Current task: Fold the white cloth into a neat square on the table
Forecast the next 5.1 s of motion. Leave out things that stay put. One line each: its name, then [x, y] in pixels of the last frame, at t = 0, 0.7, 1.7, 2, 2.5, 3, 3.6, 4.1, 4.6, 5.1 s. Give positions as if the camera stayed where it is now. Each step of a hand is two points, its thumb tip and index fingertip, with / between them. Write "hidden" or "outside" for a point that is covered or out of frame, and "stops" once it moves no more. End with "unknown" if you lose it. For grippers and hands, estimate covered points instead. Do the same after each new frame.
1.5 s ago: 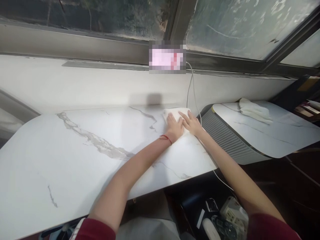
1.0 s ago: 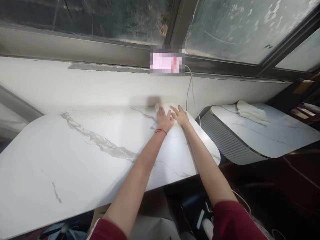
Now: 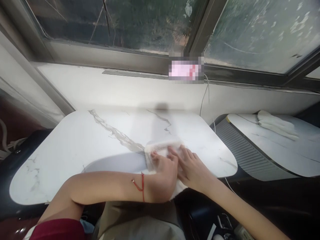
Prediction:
folded white cloth: [165, 162] [147, 119] [144, 115] [145, 133] [124, 171] [119, 127] [109, 116] [72, 134] [94, 185] [98, 150]
left hand: [168, 178]/[174, 166] [150, 121]/[148, 113] [145, 119]/[144, 112] [139, 142]/[142, 132] [115, 174]/[119, 157] [119, 132]/[114, 124] [109, 121]/[103, 114] [76, 142]/[66, 132] [98, 197]/[87, 177] [97, 166]/[98, 149]
right hand: [174, 168]/[168, 149] [151, 121]/[150, 113] [148, 119]/[148, 112] [140, 151]/[140, 137] [123, 187]/[114, 171] [124, 139]/[118, 129] [114, 125]/[109, 118] [84, 146]/[76, 140] [108, 207]/[98, 188] [103, 163]/[98, 152]

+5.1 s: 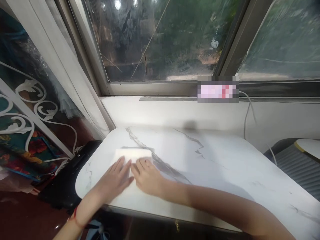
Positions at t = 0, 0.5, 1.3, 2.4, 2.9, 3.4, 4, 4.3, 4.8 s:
folded white cloth: [133, 162] [153, 132] [156, 139] [169, 180] [171, 137] [174, 132] [174, 140] [179, 173] [205, 189]
right hand: [136, 176]/[133, 164] [153, 135]/[151, 133] [162, 144]/[159, 140] [174, 197]/[169, 178] [175, 142]/[174, 135] [178, 137]/[175, 130] [179, 147]/[177, 139] [191, 188]/[183, 169] [218, 205]/[209, 183]

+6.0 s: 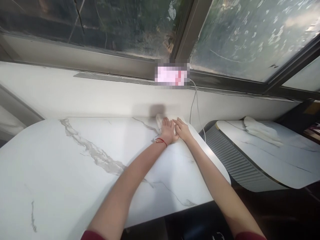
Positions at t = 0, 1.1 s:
folded white cloth: [169, 125] [205, 180]
left hand: [176, 133]/[170, 120] [207, 204]/[204, 173]
right hand: [176, 125]/[171, 120] [208, 191]/[203, 175]

